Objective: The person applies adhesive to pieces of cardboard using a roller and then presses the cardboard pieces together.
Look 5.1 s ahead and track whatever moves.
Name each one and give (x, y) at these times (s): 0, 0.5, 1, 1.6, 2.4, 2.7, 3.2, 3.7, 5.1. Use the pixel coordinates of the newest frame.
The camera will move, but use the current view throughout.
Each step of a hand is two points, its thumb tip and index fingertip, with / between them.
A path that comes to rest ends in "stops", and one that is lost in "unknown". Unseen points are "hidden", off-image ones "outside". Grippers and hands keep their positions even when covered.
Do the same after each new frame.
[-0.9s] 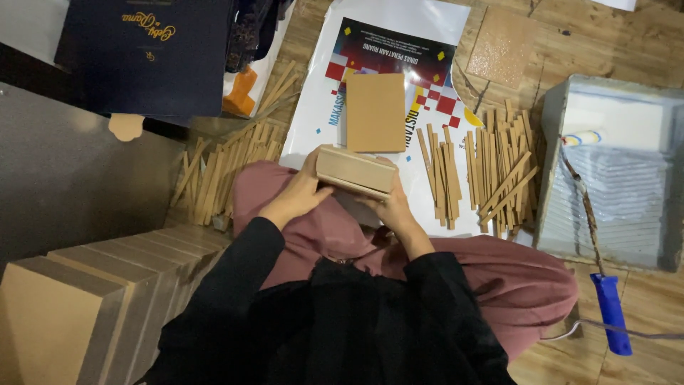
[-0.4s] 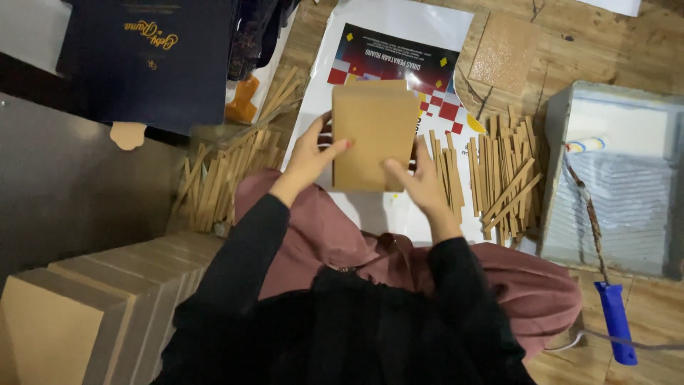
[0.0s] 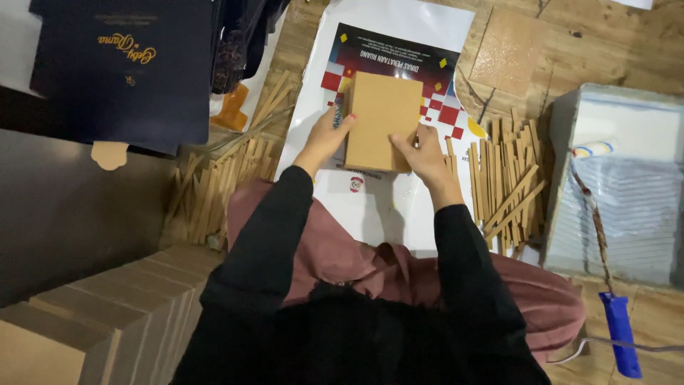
paint roller with blue handle: (603, 252) (603, 252) (603, 252) (603, 252) (603, 252) (603, 252) (601, 246) (605, 255) (429, 215)
left hand: (357, 115)/(338, 110) (355, 107)/(349, 111) (353, 105)/(347, 111) (368, 149)/(335, 119) (358, 167)/(346, 143) (360, 164)/(347, 138) (355, 165)/(355, 148) (357, 171)/(354, 151) (355, 150)/(353, 152)
right hand: (391, 136)/(405, 125) (394, 123)/(403, 122) (398, 122)/(408, 113) (391, 167)/(419, 127) (397, 166)/(407, 143) (406, 168)/(420, 146) (596, 293)/(630, 295) (607, 326)/(631, 332) (431, 302)/(447, 268)

